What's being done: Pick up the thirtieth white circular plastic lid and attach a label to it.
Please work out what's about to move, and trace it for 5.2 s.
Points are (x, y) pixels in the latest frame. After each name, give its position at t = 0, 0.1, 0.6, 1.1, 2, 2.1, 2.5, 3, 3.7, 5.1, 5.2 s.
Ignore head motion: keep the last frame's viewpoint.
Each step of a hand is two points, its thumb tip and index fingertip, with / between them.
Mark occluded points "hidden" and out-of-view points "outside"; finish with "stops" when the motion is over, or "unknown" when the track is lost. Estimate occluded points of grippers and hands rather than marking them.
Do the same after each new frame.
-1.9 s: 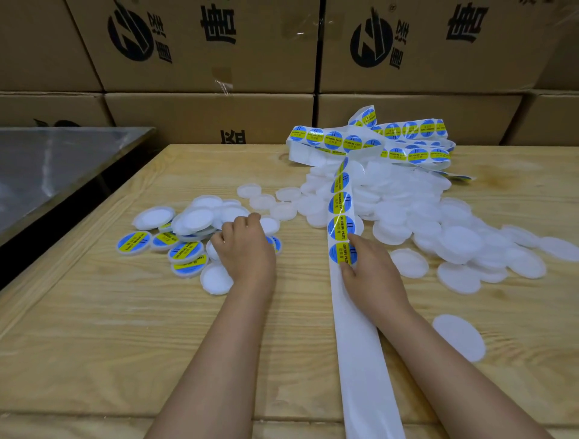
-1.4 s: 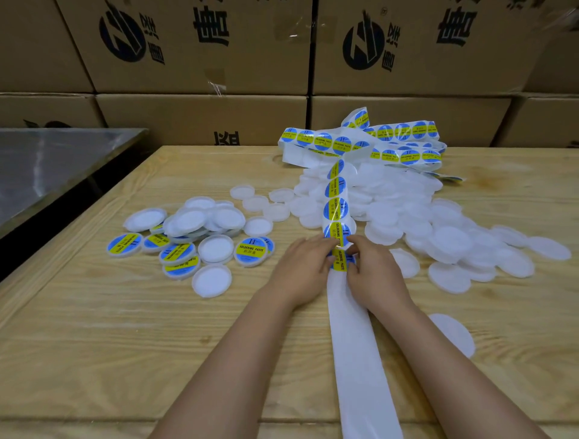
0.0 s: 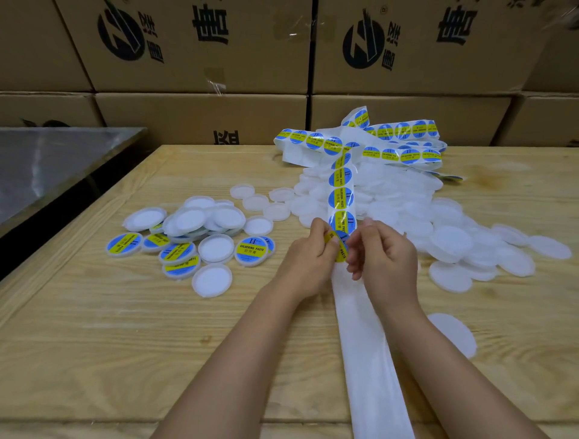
white round plastic lid: hidden hidden hidden hidden hidden hidden (313, 226) (319, 236) (324, 239) (335, 246) (335, 246)
round blue-yellow label: (336, 245) (336, 240) (335, 226) (352, 223) (349, 232) (344, 235) (346, 235) (359, 211) (355, 216) (335, 246) (335, 246)
round blue-yellow label: (342, 224) (343, 222) (342, 244) (372, 231) stops
long white backing strip of labels: (341, 199) (343, 199) (335, 197) (342, 201) (358, 207) stops
left hand: (337, 235)/(330, 239) (332, 232)/(328, 236) (338, 247)/(331, 224) (342, 249)/(346, 207) (323, 244)/(333, 227) (316, 241)/(316, 213) (323, 239)/(312, 230) (334, 249)/(318, 216) (310, 232)/(323, 232) (322, 234)/(329, 236) (322, 236)/(328, 238)
right hand: (364, 221)/(351, 246) (373, 221)/(363, 246) (354, 237)/(343, 236) (365, 224)/(360, 229) (361, 241)/(355, 243) (356, 240)/(351, 245) (360, 238)/(355, 244) (347, 236)/(362, 223) (354, 227)/(359, 225) (345, 234)/(347, 251) (346, 234)/(347, 250)

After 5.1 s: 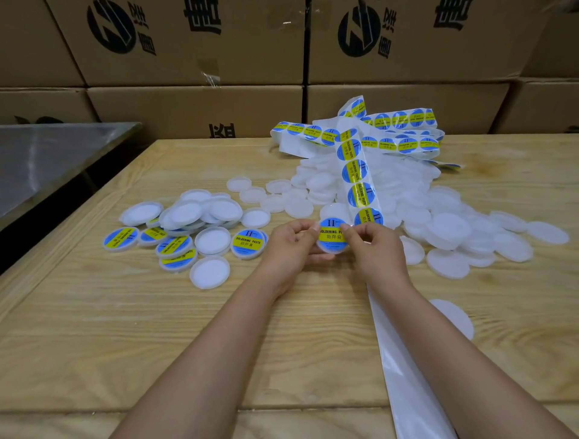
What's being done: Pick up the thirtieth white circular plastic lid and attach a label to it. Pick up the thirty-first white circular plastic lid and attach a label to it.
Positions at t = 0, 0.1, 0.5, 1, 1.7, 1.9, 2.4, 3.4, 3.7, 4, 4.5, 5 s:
white round plastic lid: (332, 235) (332, 236) (333, 236) (332, 234) (340, 237) (344, 237) (329, 223) (333, 228) (309, 222) (236, 213) (223, 237) (221, 239)
round blue-yellow label: (332, 235) (332, 236) (333, 236) (332, 234) (340, 237) (344, 237) (329, 223) (333, 228) (309, 222) (237, 213) (224, 236) (221, 237)
round blue-yellow label: (368, 219) (368, 219) (368, 219) (368, 219) (368, 219) (368, 219) (368, 219) (368, 219) (360, 224) (365, 225) (353, 230) (351, 236)
round blue-yellow label: hidden hidden hidden hidden hidden hidden hidden hidden (357, 198) (362, 199) (348, 203) (348, 209)
long white backing strip of labels: (361, 195) (361, 195) (361, 195) (361, 195) (361, 195) (361, 195) (361, 195) (361, 195) (354, 198) (361, 199) (348, 202) (349, 208)
left hand: (319, 224)/(327, 226) (319, 225)/(325, 227) (321, 227)/(323, 229) (318, 224)/(321, 227) (325, 229)/(332, 229) (329, 230)/(333, 232) (312, 216)/(322, 220) (315, 220)/(321, 228) (288, 212)/(301, 216) (212, 200)/(224, 199) (206, 224)/(207, 215) (333, 238)/(339, 224)
right hand: (342, 223)/(345, 241) (343, 224)/(344, 239) (341, 225)/(345, 237) (340, 227)/(349, 235) (353, 216)/(359, 241) (344, 216)/(358, 240) (328, 228)/(341, 229) (308, 234)/(347, 232) (334, 218)/(359, 213) (370, 229)/(366, 231) (374, 238)/(363, 230) (370, 241)/(357, 238)

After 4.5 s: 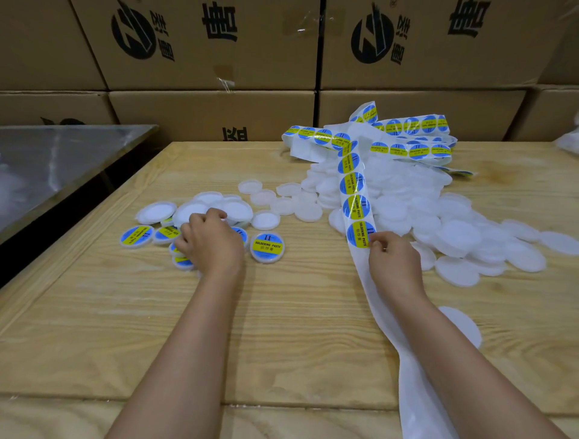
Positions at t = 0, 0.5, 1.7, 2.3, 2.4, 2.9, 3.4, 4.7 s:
white round plastic lid: (344, 220) (344, 220) (344, 220) (344, 220) (344, 220) (344, 220) (344, 220) (324, 233)
round blue-yellow label: (361, 234) (358, 240) (348, 253) (356, 245) (347, 229) (354, 226) (356, 220) (367, 211)
round blue-yellow label: (356, 207) (358, 213) (351, 238) stops
left hand: (217, 224)/(218, 216) (341, 242)/(347, 228) (350, 264)/(347, 241) (346, 249)/(348, 240) (335, 234)/(342, 227) (331, 238)/(345, 221) (343, 258)/(362, 251) (311, 223)/(318, 216)
right hand: (382, 243)/(371, 235) (378, 246)/(365, 243) (378, 239)/(364, 232) (376, 224)/(357, 239) (374, 219)/(354, 239) (364, 227)/(360, 232) (369, 225)/(363, 231) (361, 225)/(370, 223)

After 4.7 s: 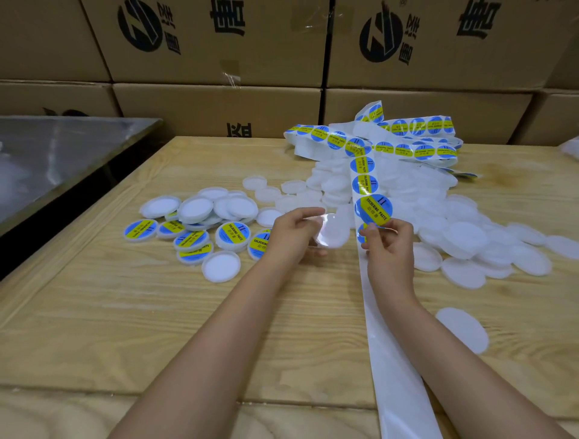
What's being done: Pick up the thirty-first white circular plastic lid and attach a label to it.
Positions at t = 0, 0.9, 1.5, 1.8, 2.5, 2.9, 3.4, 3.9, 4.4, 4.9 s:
white round plastic lid: (331, 231) (335, 231) (339, 234) (340, 234) (342, 238) (343, 238) (343, 236) (352, 243) (354, 236) (343, 233)
round blue-yellow label: (375, 210) (344, 228) (340, 234) (340, 234) (342, 238) (343, 238) (343, 236) (352, 243) (354, 236) (343, 233)
left hand: (318, 221)/(324, 214) (321, 227)/(335, 224) (325, 228)/(340, 229) (326, 227)/(340, 229) (328, 229)/(335, 233) (330, 227)/(337, 232) (330, 230)/(336, 232) (338, 237)/(350, 236) (339, 229)/(352, 232) (326, 225)/(343, 229)
right hand: (368, 224)/(377, 223) (357, 223)/(354, 236) (352, 225)/(355, 244) (353, 227)/(354, 243) (352, 232)/(358, 247) (355, 230)/(361, 243) (348, 227)/(377, 233) (366, 223)/(373, 245) (341, 225)/(362, 231) (355, 228)/(357, 233)

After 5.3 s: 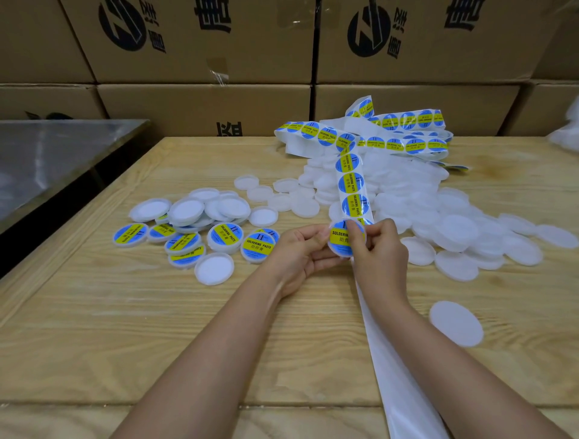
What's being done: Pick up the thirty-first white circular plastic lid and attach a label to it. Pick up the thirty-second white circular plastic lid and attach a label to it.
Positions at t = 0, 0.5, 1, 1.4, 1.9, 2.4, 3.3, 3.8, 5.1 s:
white round plastic lid: (346, 238) (331, 221) (258, 247) (258, 250) stops
white round plastic lid: (305, 207) (305, 207) (305, 207) (305, 207) (305, 207) (305, 207) (305, 207) (305, 207) (327, 233)
round blue-yellow label: (346, 238) (331, 221) (264, 247) (262, 249) stops
round blue-yellow label: hidden (352, 231) (356, 231) (357, 233) (355, 248) (357, 239) (351, 221) (355, 216) (366, 195)
long white backing strip of labels: (355, 205) (355, 205) (354, 206) (354, 207) (351, 220) (346, 208) (345, 200) stops
left hand: (330, 230)/(346, 231) (313, 216)/(327, 219) (241, 247)/(251, 232) (271, 225)/(268, 230) (351, 237)/(350, 218) (353, 233)/(350, 232) (335, 224)/(345, 222) (334, 227)/(343, 214) (330, 248)/(335, 206)
right hand: (351, 221)/(361, 237) (355, 217)/(367, 217) (366, 224)/(363, 229) (378, 228)/(370, 232) (377, 230)/(372, 229) (363, 224)/(356, 230) (382, 214)/(364, 234) (364, 225)/(362, 229) (349, 230)/(362, 209)

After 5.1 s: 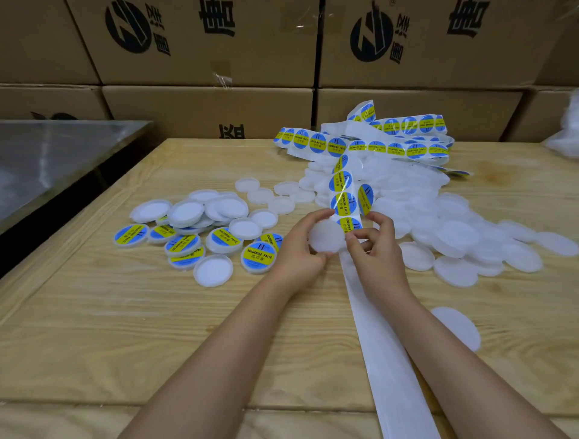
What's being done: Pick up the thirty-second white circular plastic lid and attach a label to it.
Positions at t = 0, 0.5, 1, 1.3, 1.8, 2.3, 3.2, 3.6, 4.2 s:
white round plastic lid: (327, 236) (337, 234) (333, 231) (334, 233) (336, 235) stops
round blue-yellow label: (365, 199) (379, 193) (362, 217) (346, 227) (338, 234) stops
left hand: (329, 252)/(335, 210) (321, 230)/(333, 223) (318, 229)/(325, 227) (320, 226)/(327, 223) (321, 227)/(330, 227) (324, 229)/(330, 231) (325, 230)/(329, 231) stops
right hand: (348, 234)/(362, 213) (347, 234)/(370, 207) (372, 223)/(367, 228) (356, 230)/(352, 237) (349, 235)/(347, 242) (349, 235)/(349, 243) (349, 235)/(349, 244) (348, 238)/(352, 247) (341, 231)/(362, 239)

